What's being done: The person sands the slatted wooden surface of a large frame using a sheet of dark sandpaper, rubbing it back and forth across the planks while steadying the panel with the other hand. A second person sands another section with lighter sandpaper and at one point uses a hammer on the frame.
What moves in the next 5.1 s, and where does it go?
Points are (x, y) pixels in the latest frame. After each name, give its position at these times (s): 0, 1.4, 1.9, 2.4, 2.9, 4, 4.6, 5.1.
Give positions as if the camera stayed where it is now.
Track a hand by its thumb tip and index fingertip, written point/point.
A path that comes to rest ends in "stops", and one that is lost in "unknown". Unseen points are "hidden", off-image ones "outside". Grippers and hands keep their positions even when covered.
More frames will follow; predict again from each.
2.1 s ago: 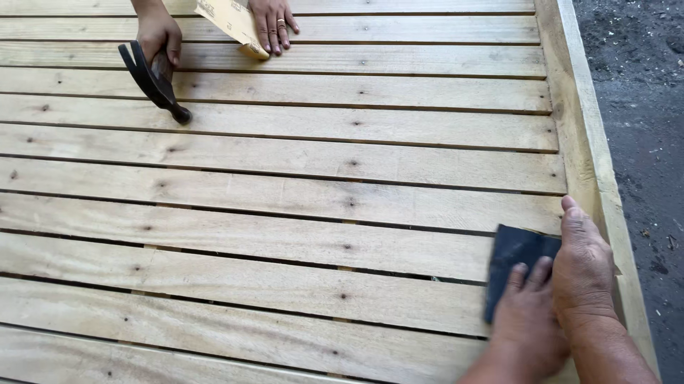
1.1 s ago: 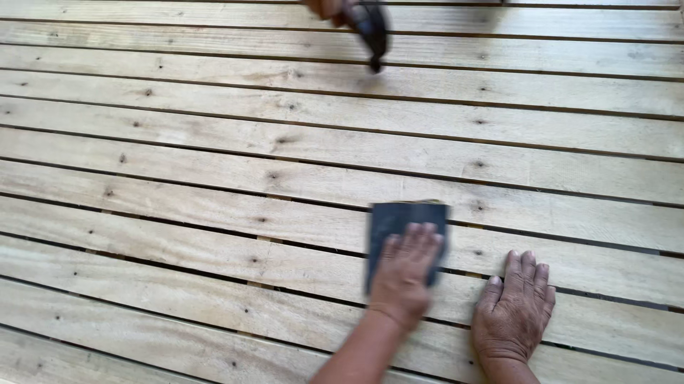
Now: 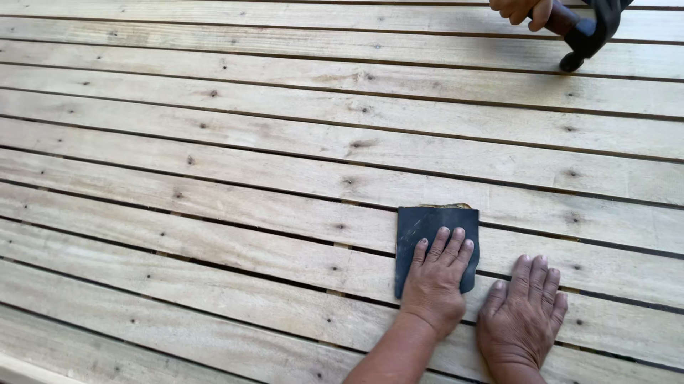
dark sandpaper sheet: (436, 251) (302, 226) (287, 238) (299, 235) (293, 217) (331, 221) (358, 224) (322, 217)
left hand: (445, 280)/(463, 241) (317, 243)/(329, 205) (286, 269)/(311, 236) (298, 267)/(325, 236) (291, 246)/(303, 236) (329, 250)/(333, 256) (362, 256)/(363, 258) (324, 241)/(327, 246)
right hand: (497, 283)/(527, 257) (526, 279)/(557, 254) (388, 269)/(422, 249) (401, 270)/(434, 248) (398, 273)/(431, 251) (390, 271)/(422, 249) (394, 269)/(422, 247) (343, 262)/(375, 244)

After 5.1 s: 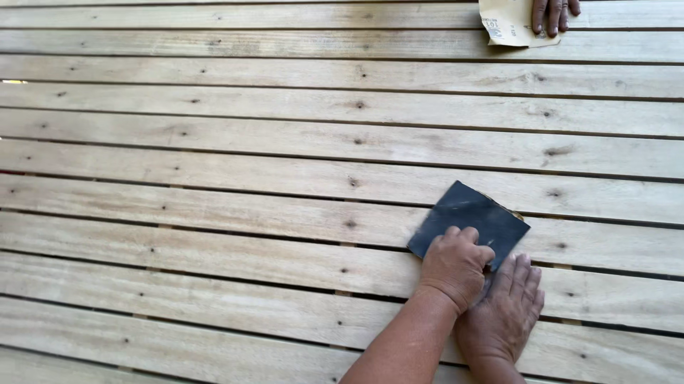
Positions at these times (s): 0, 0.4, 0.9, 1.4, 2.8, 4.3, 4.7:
dark sandpaper sheet: (468, 233) (378, 227) (300, 222) (457, 240) (193, 217) (201, 211) (237, 228)
left hand: (475, 259)/(481, 263) (394, 261)/(392, 260) (299, 250)/(310, 251) (455, 271)/(460, 278) (228, 219)/(214, 194) (227, 242)/(218, 199) (246, 247)/(251, 208)
right hand: (487, 279)/(518, 256) (460, 283)/(490, 259) (455, 285)/(489, 262) (458, 297)/(502, 273) (458, 290)/(485, 259) (308, 249)/(344, 229) (319, 252)/(354, 232)

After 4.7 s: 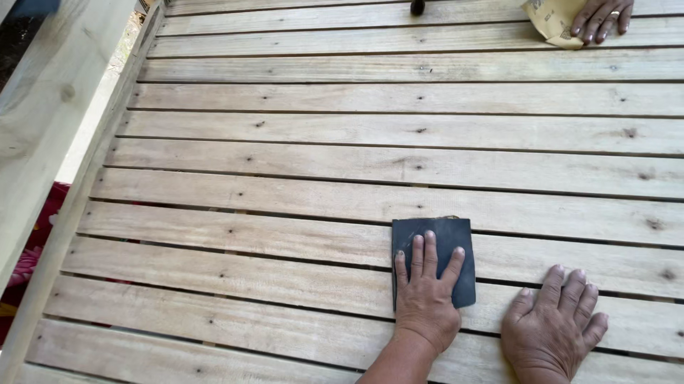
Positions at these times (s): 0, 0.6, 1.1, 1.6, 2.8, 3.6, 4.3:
dark sandpaper sheet: (433, 262) (439, 271) (427, 289) (370, 249) (258, 256) (287, 249) (283, 248)
left hand: (445, 284)/(453, 241) (455, 299)/(462, 261) (435, 321)/(441, 273) (390, 265)/(386, 216) (258, 283)/(276, 239) (289, 275)/(298, 233) (284, 272)/(293, 235)
right hand: (528, 290)/(566, 267) (526, 290)/(564, 267) (524, 289)/(563, 266) (527, 288)/(567, 266) (373, 276)/(411, 254) (388, 280)/(425, 257) (377, 275)/(415, 251)

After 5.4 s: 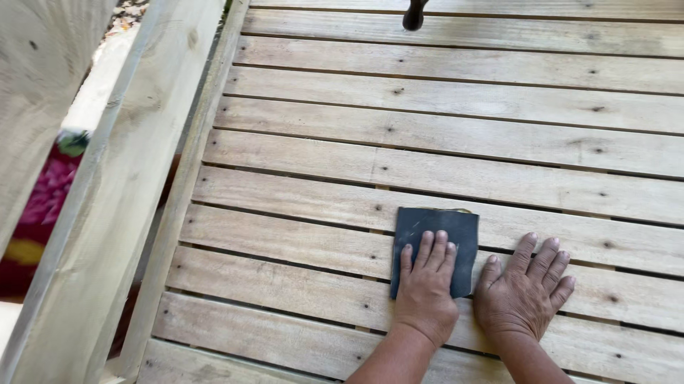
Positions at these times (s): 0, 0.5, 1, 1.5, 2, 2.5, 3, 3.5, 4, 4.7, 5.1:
dark sandpaper sheet: (434, 253) (368, 219) (264, 204) (241, 228) (336, 256) (361, 270) (361, 278) (303, 254) (263, 228) (445, 239) (291, 203)
left hand: (432, 288)/(446, 245) (372, 249)/(383, 204) (288, 222)/(278, 186) (263, 260)/(245, 215) (336, 278)/(348, 234) (361, 302)/(370, 256) (366, 305)/(368, 257) (328, 270)/(309, 229) (292, 245)/(267, 208) (447, 273)/(453, 226) (318, 218)/(306, 177)
right hand: (494, 258)/(537, 234) (439, 251)/(481, 226) (411, 252)/(445, 223) (412, 254)/(445, 224) (411, 252)/(443, 221) (426, 252)/(444, 223) (436, 261)/(452, 232) (434, 259)/(450, 231) (455, 267)/(473, 235) (451, 275)/(488, 236) (470, 273)/(497, 241)

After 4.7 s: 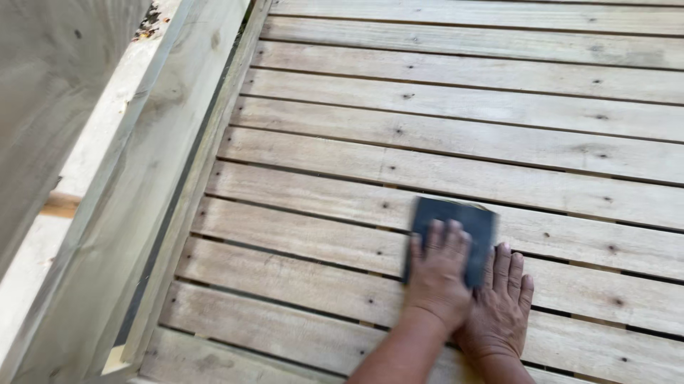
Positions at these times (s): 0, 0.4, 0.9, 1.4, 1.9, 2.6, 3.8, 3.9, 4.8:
dark sandpaper sheet: (450, 243) (299, 202) (256, 183) (293, 201) (393, 254) (309, 233) (410, 254) (369, 254) (598, 259)
left hand: (451, 278)/(458, 231) (325, 219)/(315, 178) (275, 195)/(268, 165) (300, 213)/(307, 176) (383, 279)/(402, 243) (338, 254)/(336, 213) (420, 272)/(425, 232) (396, 265)/(388, 229) (590, 292)/(616, 258)
right hand: (455, 278)/(493, 240) (474, 277)/(502, 246) (480, 280)/(506, 250) (481, 281)/(507, 250) (479, 282)/(505, 249) (565, 291)/(587, 257) (659, 314)/(683, 284) stops

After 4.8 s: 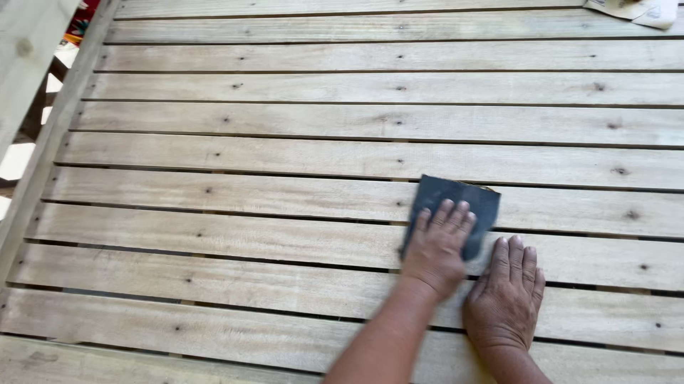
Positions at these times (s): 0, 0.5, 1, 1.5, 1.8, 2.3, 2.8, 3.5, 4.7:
dark sandpaper sheet: (450, 222) (395, 211) (285, 217) (218, 225) (356, 246) (394, 255) (395, 244) (562, 248) (518, 255)
left hand: (445, 253)/(465, 219) (412, 233)/(408, 194) (315, 228)/(292, 191) (254, 227)/(238, 200) (349, 277)/(368, 231) (407, 285)/(406, 235) (419, 267)/(407, 221) (574, 275)/(573, 227) (537, 276)/(538, 231)
right hand: (488, 266)/(507, 238) (488, 274)/(508, 242) (488, 276)/(509, 243) (491, 275)/(510, 241) (487, 269)/(507, 238) (477, 263)/(495, 233) (541, 271)/(541, 239) (611, 276)/(621, 242) (622, 284)/(626, 245)

